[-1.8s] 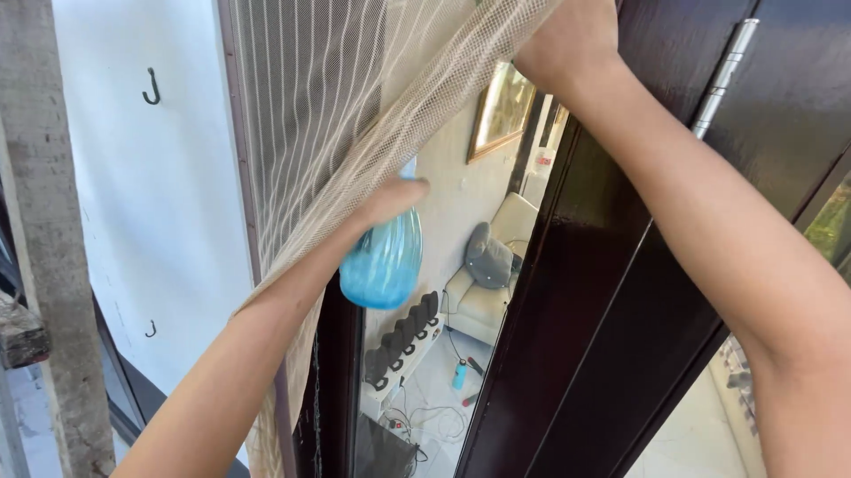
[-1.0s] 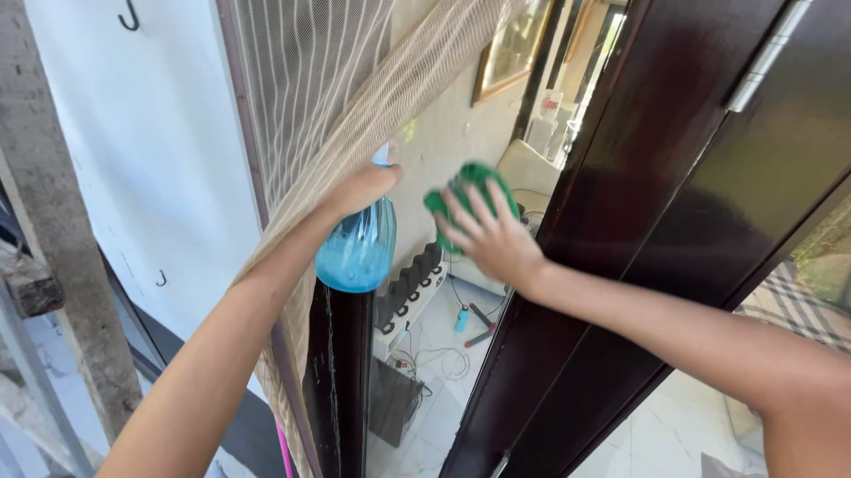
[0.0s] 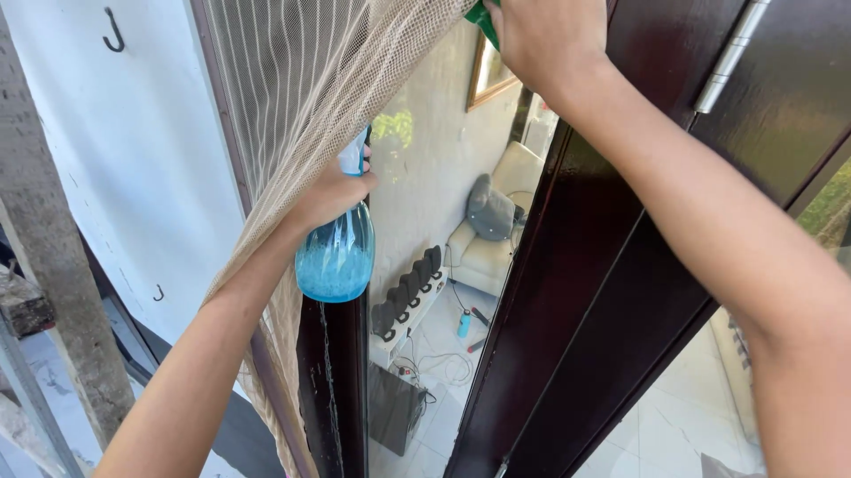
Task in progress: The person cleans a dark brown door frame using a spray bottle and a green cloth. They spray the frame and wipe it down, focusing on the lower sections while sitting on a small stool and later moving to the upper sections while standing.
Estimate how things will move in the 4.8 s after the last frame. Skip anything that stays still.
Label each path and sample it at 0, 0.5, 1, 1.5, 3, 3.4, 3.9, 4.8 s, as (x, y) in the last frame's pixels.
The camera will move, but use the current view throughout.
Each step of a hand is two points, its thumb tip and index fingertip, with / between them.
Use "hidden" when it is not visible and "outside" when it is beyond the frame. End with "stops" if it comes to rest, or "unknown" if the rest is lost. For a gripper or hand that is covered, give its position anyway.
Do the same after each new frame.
blue spray bottle: (335, 242) (326, 241) (329, 241) (328, 241) (322, 252) (357, 270) (324, 260) (333, 265)
green cloth: (484, 19) (474, 156) (453, 202) hidden (399, 262) (513, 51) (430, 93) (459, 153)
beige striped mesh curtain: (308, 106) (306, 90) (310, 101) (305, 97) (293, 125) (314, 134) (298, 130) (303, 109)
left hand: (369, 176)/(364, 151) (361, 175)/(356, 155) (357, 169)/(347, 152) (345, 167)/(333, 130) (363, 188)/(350, 160) (392, 214)/(395, 204) (336, 182)/(322, 137) (354, 196)/(348, 170)
right hand: (485, 13)/outside (462, 192)/(443, 149) (444, 244)/(421, 201) (375, 62)/(378, 51) (412, 287)/(377, 265) (470, 86)/(467, 45) (380, 127)/(360, 89) (454, 194)/(428, 147)

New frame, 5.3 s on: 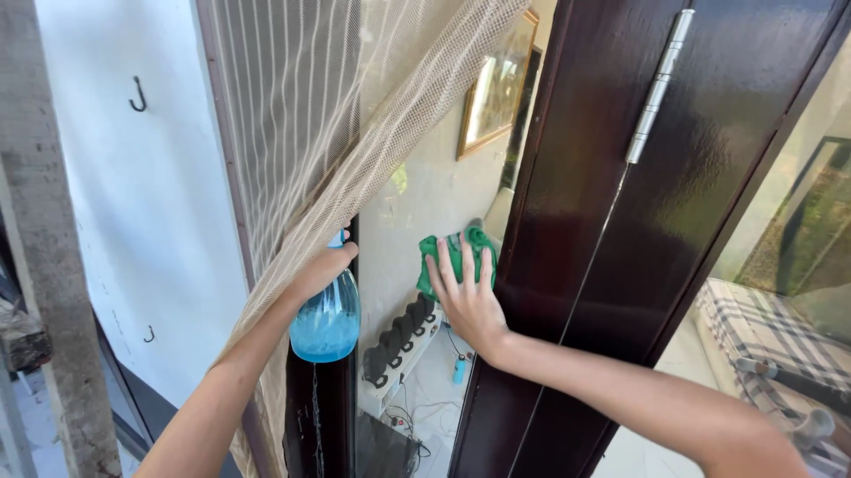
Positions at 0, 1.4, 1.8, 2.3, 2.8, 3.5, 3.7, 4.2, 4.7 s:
blue spray bottle: (326, 309) (329, 302) (327, 300) (346, 304) (449, 356) (405, 339) (402, 335) (392, 336) (381, 332)
green cloth: (457, 260) (436, 293) (462, 168) (478, 183) (522, 167) (587, 143) (556, 233) (572, 164) (534, 252)
beige striped mesh curtain: (319, 146) (326, 144) (314, 139) (323, 155) (353, 198) (347, 199) (341, 200) (330, 200) (323, 201)
left hand: (350, 244)/(346, 218) (353, 234)/(346, 209) (353, 237)/(350, 217) (377, 246)/(380, 227) (493, 310)/(503, 283) (433, 288)/(433, 268) (428, 285)/(427, 262) (416, 285)/(416, 261) (409, 282)/(408, 258)
right hand: (450, 297)/(432, 255) (445, 333)/(413, 305) (448, 215)/(430, 169) (463, 226)/(436, 196) unknown

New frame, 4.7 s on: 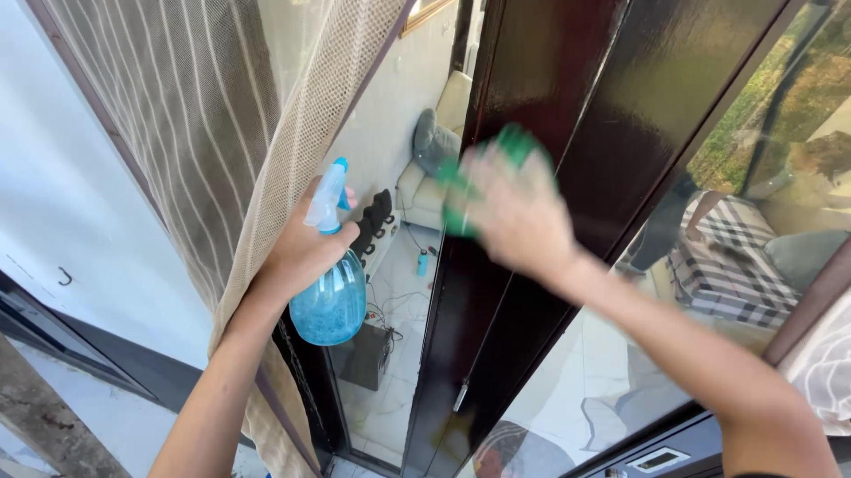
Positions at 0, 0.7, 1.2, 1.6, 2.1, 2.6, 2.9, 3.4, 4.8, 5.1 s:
blue spray bottle: (328, 280) (366, 341) (351, 325) (331, 315) (317, 306) (309, 301) (311, 295) (300, 282) (270, 298) (268, 300)
green cloth: (492, 179) (512, 68) (460, 257) (504, 116) (466, 242) (476, 188) (448, 170) (393, 182) (388, 255) (367, 62)
beige striped mesh curtain: (231, 133) (256, 173) (247, 173) (241, 160) (231, 143) (247, 125) (247, 120) (211, 101) (220, 131) (253, 127)
left hand: (353, 224)/(350, 195) (417, 308)/(428, 285) (386, 270)/(381, 239) (358, 259)/(355, 226) (340, 252)/(337, 219) (334, 242)/(328, 208) (333, 238)/(330, 205) (317, 229)/(306, 180) (286, 232)/(279, 203) (282, 228)/(258, 197)
right hand: (485, 219)/(453, 193) (488, 117)/(474, 46) (455, 278)/(428, 257) (471, 173)/(449, 139) (464, 263)/(431, 239) (456, 229)/(434, 192) (438, 215)/(410, 175) (381, 205)/(359, 168) (387, 278)/(360, 252) (334, 115)/(327, 85)

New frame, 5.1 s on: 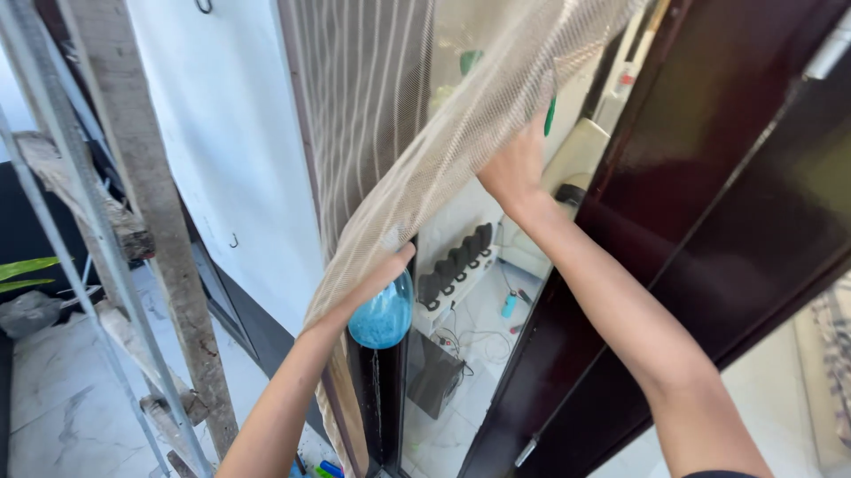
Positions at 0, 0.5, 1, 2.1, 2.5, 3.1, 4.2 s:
blue spray bottle: (380, 304) (361, 308) (340, 328) (352, 326) stops
green cloth: (519, 96) (453, 212) (423, 257) (462, 281) (507, 187) (512, 187) (534, 152)
beige striped mesh curtain: (402, 146) (399, 151) (383, 161) (386, 161) (378, 163) (368, 173) (376, 183)
left hand: (406, 241)/(391, 208) (390, 241)/(382, 215) (366, 274)/(358, 252) (376, 275)/(360, 252) (381, 275)/(380, 255) (381, 279)/(381, 257) (376, 280)/(377, 260)
right hand: (474, 142)/(474, 114) (426, 238)/(420, 217) (424, 283)/(408, 260) (466, 303)/(440, 276) (487, 222)/(475, 185) (494, 220)/(483, 179) (506, 187)/(503, 146)

